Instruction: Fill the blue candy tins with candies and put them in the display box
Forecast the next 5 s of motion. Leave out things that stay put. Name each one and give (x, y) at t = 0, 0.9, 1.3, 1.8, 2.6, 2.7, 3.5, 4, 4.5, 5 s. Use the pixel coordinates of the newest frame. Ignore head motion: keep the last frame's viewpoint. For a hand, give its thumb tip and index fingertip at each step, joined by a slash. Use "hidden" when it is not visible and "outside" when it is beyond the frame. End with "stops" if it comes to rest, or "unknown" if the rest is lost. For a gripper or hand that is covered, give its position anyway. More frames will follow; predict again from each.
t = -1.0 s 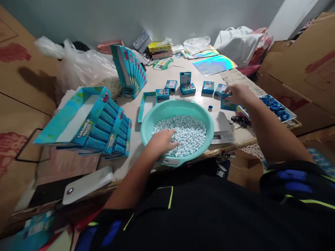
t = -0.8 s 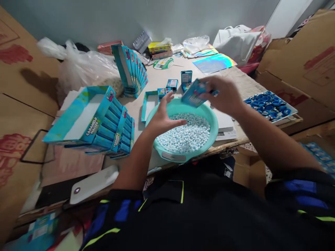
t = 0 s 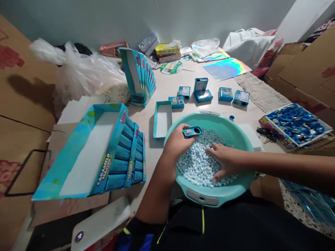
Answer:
blue candy tin: (192, 132) (188, 132) (194, 128) (193, 125) (191, 126) (197, 132) (203, 141) (203, 137) (198, 132) (200, 131)
handful of white and blue candies: hidden hidden hidden hidden (218, 147) (220, 138) (219, 131) (209, 138) (201, 130) hidden
left hand: (197, 138)/(192, 130) (198, 135)/(197, 136) (199, 134)/(197, 132) (197, 133)/(192, 123) (194, 133)/(189, 120) (198, 138)/(196, 127) (203, 148)/(208, 139) (208, 145)/(205, 130) (203, 137)/(195, 124) (205, 138)/(190, 109)
right hand: (212, 181)/(204, 152) (215, 151)/(202, 145) (199, 174)/(182, 149) unknown

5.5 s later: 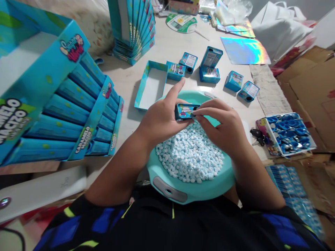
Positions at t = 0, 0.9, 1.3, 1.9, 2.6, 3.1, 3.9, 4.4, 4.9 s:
blue candy tin: (187, 112) (184, 101) (173, 91) (178, 96) (177, 106) (180, 108) (192, 119) (186, 117) (186, 117)
handful of white and blue candies: hidden hidden hidden hidden hidden (193, 134) (210, 96) (203, 104) (195, 112)
left hand: (192, 121)/(189, 81) (194, 110)/(179, 74) (182, 95)/(171, 73) (185, 103)/(177, 85) (187, 114)/(181, 99) (186, 114)/(179, 105) (196, 129)/(196, 116) (195, 126)/(191, 116) (195, 124)/(194, 115)
right hand: (199, 117)/(190, 117) (202, 115)/(196, 91) (158, 144)/(163, 121) (187, 177)/(160, 151) (195, 173)/(174, 172) (191, 148)/(182, 148) (208, 79)/(190, 76) (189, 91)/(185, 80) (211, 79)/(193, 91)

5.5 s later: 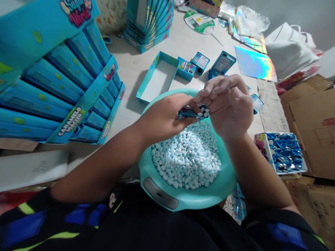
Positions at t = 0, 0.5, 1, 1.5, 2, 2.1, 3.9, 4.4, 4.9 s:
blue candy tin: (193, 112) (189, 103) (187, 100) (184, 101) (190, 103) (185, 101) (254, 135) (261, 143) outside
left hand: (197, 121)/(197, 113) (196, 114)/(188, 92) (199, 108)/(189, 81) (194, 110)/(189, 82) (202, 118)/(193, 85) (205, 119)/(190, 79) (182, 141)/(177, 128) (192, 133)/(192, 129) outside
right hand: (228, 90)/(210, 95) (228, 92)/(205, 89) (193, 102)/(186, 95) (197, 98)/(194, 98) (193, 113)/(187, 95) (192, 120)/(188, 93) (274, 163)/(258, 153) (266, 149)/(274, 128) unknown

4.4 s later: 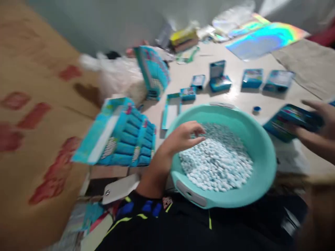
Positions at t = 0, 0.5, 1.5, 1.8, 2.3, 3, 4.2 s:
blue candy tin: (292, 123) (149, 64) (102, 104) (99, 98) stops
blue candy tin: (278, 82) (278, 82) (278, 82) (278, 82) (278, 82) (250, 95) (198, 136)
blue candy tin: (252, 79) (252, 79) (252, 79) (252, 79) (246, 74) (234, 101) (234, 101)
left hand: (201, 140)/(202, 136) (112, 158)/(105, 155) (113, 155)/(109, 155) unknown
right hand: (291, 128)/(302, 100) (129, 73)/(122, 42) (95, 104)/(99, 90) (193, 82)/(196, 77) (235, 85)/(253, 70) (240, 101)/(255, 84) (204, 132)/(196, 126)

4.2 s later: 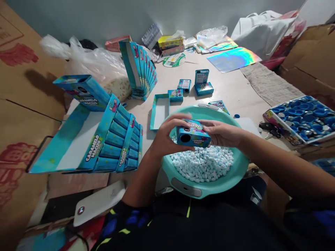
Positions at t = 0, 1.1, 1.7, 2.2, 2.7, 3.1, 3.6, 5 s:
blue candy tin: (193, 135) (187, 124) (193, 134) (191, 138) (191, 137) (191, 136) (191, 136) (185, 128)
handful of white and blue candies: hidden hidden (198, 118) (191, 124) (191, 122) (190, 123) (187, 124) hidden
left hand: (196, 152)/(190, 125) (189, 132)/(182, 120) (193, 142)/(194, 138) (194, 146)/(198, 138) (196, 145)/(198, 135) (195, 142)/(198, 132) (195, 142)/(198, 129) (190, 133)/(189, 123)
right hand: (201, 129)/(189, 125) (203, 184)/(194, 159) (187, 118)/(190, 113) (178, 115)/(180, 110) (186, 112)/(192, 110) (188, 112)/(194, 111) (187, 114)/(194, 114) (185, 123)/(186, 127)

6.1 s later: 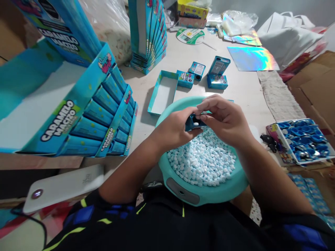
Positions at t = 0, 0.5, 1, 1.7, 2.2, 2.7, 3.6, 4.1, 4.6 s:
blue candy tin: (196, 121) (199, 119) (194, 110) (212, 126) (186, 104) (190, 105) (192, 102) (193, 107) (191, 104)
left hand: (200, 131)/(202, 115) (201, 127)/(202, 107) (203, 123)/(193, 95) (197, 131)/(201, 102) (199, 112)/(188, 102) (200, 116)/(187, 96) (198, 115)/(183, 102) (198, 117)/(188, 105) (193, 114)/(184, 94)
right hand: (201, 115)/(198, 111) (199, 123)/(193, 115) (193, 127)/(193, 98) (219, 151)/(222, 85) (197, 148)/(187, 132) (184, 172)/(171, 170) (172, 133)/(171, 127) (170, 143)/(164, 147) (190, 130)/(184, 138)

